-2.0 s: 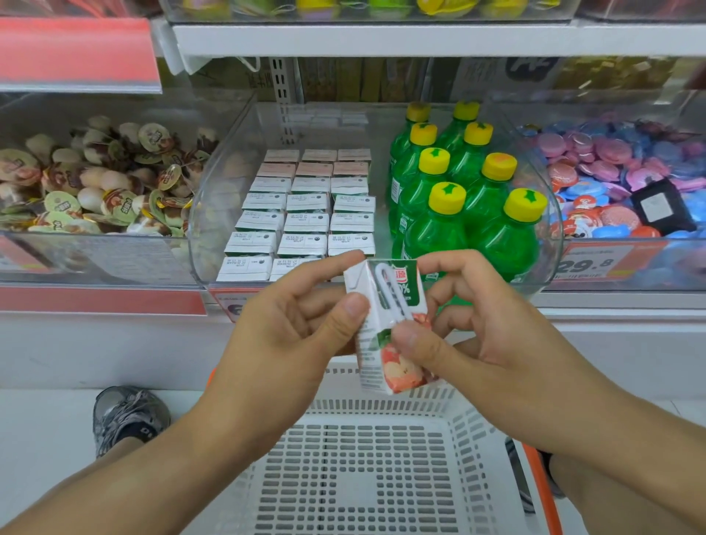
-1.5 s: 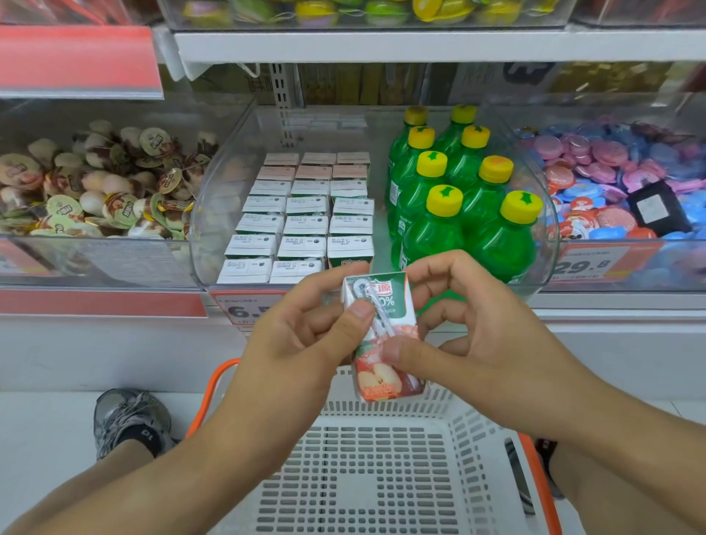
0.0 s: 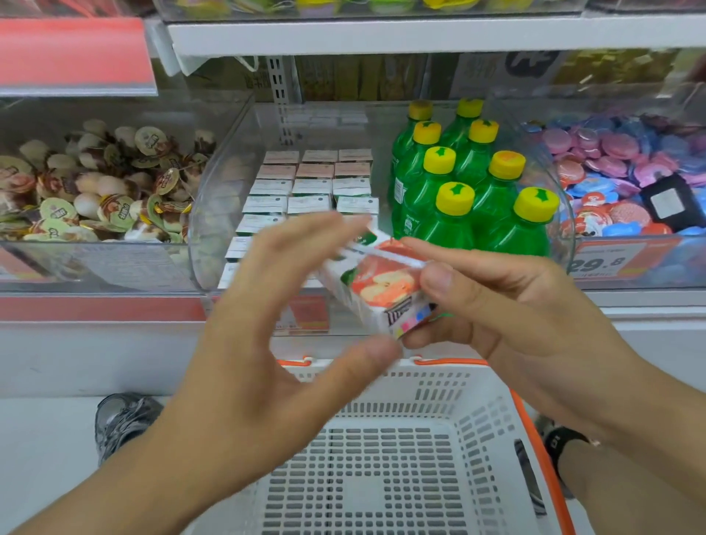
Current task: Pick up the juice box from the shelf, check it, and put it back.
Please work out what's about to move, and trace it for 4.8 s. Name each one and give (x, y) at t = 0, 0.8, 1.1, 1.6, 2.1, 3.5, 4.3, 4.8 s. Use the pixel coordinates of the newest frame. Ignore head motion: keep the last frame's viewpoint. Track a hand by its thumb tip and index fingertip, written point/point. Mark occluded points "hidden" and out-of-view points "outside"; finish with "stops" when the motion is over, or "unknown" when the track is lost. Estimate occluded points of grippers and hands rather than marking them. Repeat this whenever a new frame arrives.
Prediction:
small apple juice carton: (377, 281) (374, 276) (372, 299) (402, 275) (382, 211) (349, 286) stops
small apple juice carton: (359, 222) (359, 222) (359, 222) (359, 222) (359, 222) (359, 222) (318, 257) (219, 247)
left hand: (385, 329)/(369, 225) (361, 303)/(368, 247) (307, 277)/(351, 278) (364, 298)/(352, 262) (342, 316)/(331, 273) (338, 305)/(324, 267) (322, 302)/(321, 270) (330, 276)/(293, 196)
right hand: (439, 281)/(391, 252) (392, 350)/(384, 261) (394, 324)/(388, 293) (437, 318)/(425, 229) (396, 237)/(404, 164) (355, 262)/(351, 238) (352, 262)/(342, 236) (351, 231)/(334, 155)

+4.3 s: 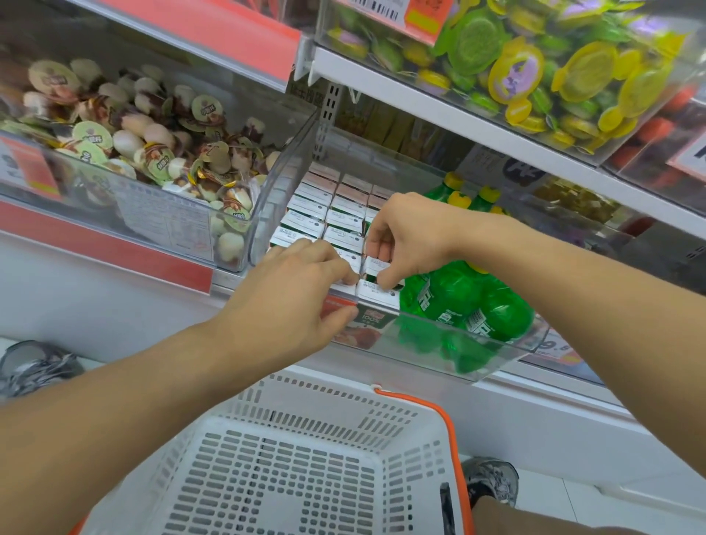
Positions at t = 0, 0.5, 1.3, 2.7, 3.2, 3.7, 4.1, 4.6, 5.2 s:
small apple juice carton: (378, 270) (402, 247) (416, 353) (428, 348) (394, 376) (394, 416) (374, 397) (397, 390) (391, 366)
left hand: (359, 308)/(355, 281) (400, 289)/(383, 217) (411, 364)/(424, 320) (411, 370)/(423, 308) (412, 388)/(386, 348) (398, 351)/(402, 363) (388, 331)/(393, 351) (396, 338)/(395, 331) (372, 312)/(379, 321)
right hand: (377, 283)/(372, 258) (429, 260)/(444, 203) (431, 336)/(422, 323) (457, 365)/(443, 318) (388, 369)/(400, 324) (385, 373)/(378, 356) (361, 449)/(366, 350) (419, 357)/(405, 340) (393, 416)/(401, 313)

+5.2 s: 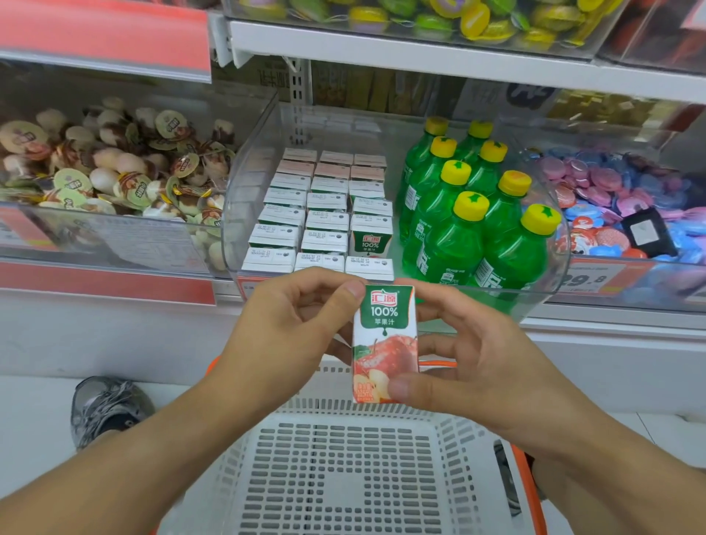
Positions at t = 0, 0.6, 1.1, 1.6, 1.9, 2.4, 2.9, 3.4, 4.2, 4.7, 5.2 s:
small apple juice carton: (385, 343) (390, 362) (402, 362) (396, 336) (393, 353) (393, 340) (391, 337) (376, 321) (389, 296) (399, 333) (404, 327)
left hand: (355, 291)/(367, 299) (397, 340)/(394, 311) (385, 332)/(411, 315) (379, 298)/(407, 315) (393, 338)/(397, 313) (375, 309)/(399, 291) (380, 324)/(393, 297) (362, 312)/(367, 286) (417, 345)/(389, 234) (420, 384)/(401, 318) (413, 361)/(391, 311)
right hand: (389, 395)/(384, 285) (389, 397)/(400, 317) (398, 338)/(398, 306) (402, 406)/(392, 269) (384, 430)/(387, 295) (409, 338)/(402, 282) (401, 361)/(405, 266) (402, 374)/(394, 286) (447, 302)/(422, 265) (424, 326)/(415, 304) (432, 329)/(430, 314)

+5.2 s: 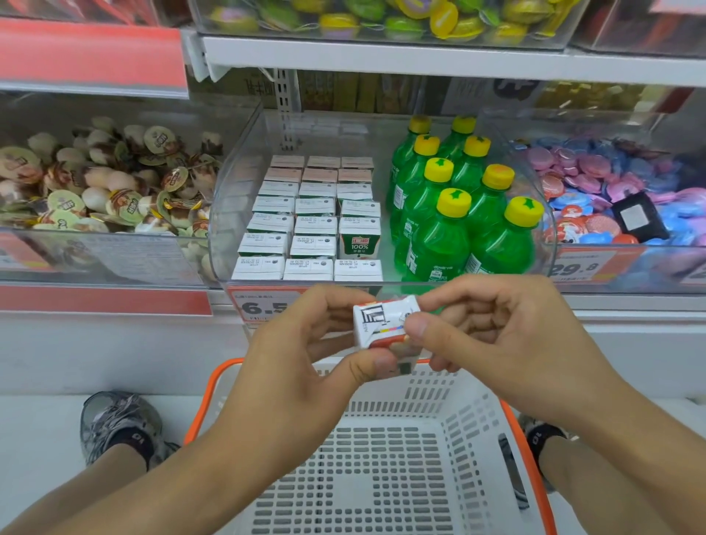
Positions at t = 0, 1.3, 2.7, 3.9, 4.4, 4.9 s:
small apple juice carton: (387, 328) (356, 242) (360, 247) stops
small apple juice carton: (360, 235) (360, 235) (360, 225) (417, 366) (423, 358) (433, 352)
left hand: (399, 361)/(376, 312) (332, 308)/(324, 265) (334, 302)/(324, 267) (445, 359)/(418, 354) (442, 416)/(423, 353) (454, 424)/(449, 340)
right hand: (413, 328)/(413, 313) (353, 262)/(364, 239) (349, 252)/(352, 213) (433, 324)/(418, 312) (422, 337)/(401, 309) (457, 369)/(410, 295)

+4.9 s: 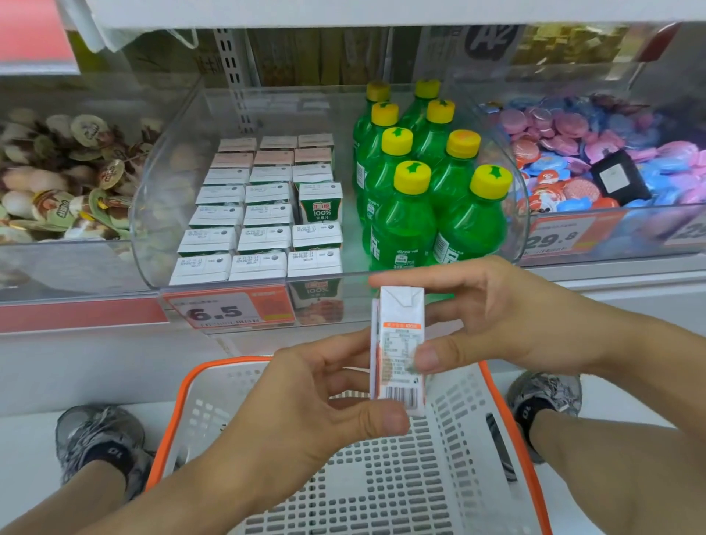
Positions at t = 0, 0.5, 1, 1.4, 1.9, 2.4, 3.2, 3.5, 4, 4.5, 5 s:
small apple juice carton: (398, 349) (394, 387) (379, 374) (375, 374) (379, 372) (382, 341) (377, 342) (380, 344) (349, 337) (351, 343) (374, 353)
left hand: (419, 432)/(413, 334) (410, 407)/(413, 350) (361, 333)/(389, 336) (357, 328)/(392, 344) (354, 321)/(384, 334) (389, 374)/(380, 324) (370, 354)/(379, 310) (349, 321)/(367, 287) (311, 297)/(326, 294) (309, 293)/(344, 304) (339, 325)/(354, 304)
right hand: (423, 368)/(369, 287) (402, 381)/(391, 335) (398, 357)/(378, 296) (399, 423)/(360, 320) (399, 424)/(359, 319) (384, 339)/(366, 326) (409, 362)/(379, 321) (396, 313)/(360, 343) (379, 372)/(345, 351) (376, 396)/(368, 367) (372, 365)/(392, 330)

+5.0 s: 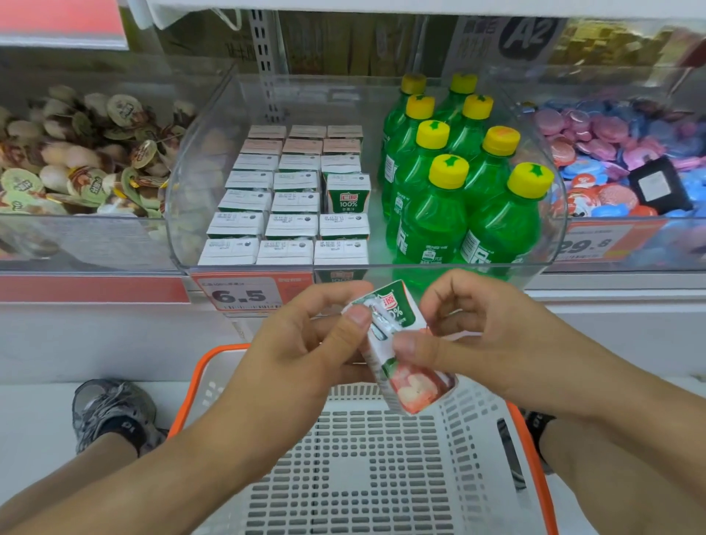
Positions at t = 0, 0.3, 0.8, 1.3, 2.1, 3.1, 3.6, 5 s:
small apple juice carton: (402, 346) (398, 349) (390, 345) (392, 330) (393, 325) (424, 191) (348, 166) (349, 198)
left hand: (365, 316)/(379, 296) (374, 308)/(381, 292) (353, 310)/(377, 293) (358, 291)/(367, 263) (393, 353)/(399, 301) (301, 242)/(282, 169) (327, 276)/(312, 220) (328, 272)/(311, 222)
right hand: (401, 357)/(418, 325) (399, 365)/(410, 314) (405, 393)/(400, 313) (414, 368)/(405, 312) (403, 335)/(410, 322) (444, 224)/(488, 178) (340, 165)/(344, 127) (320, 195)/(332, 174)

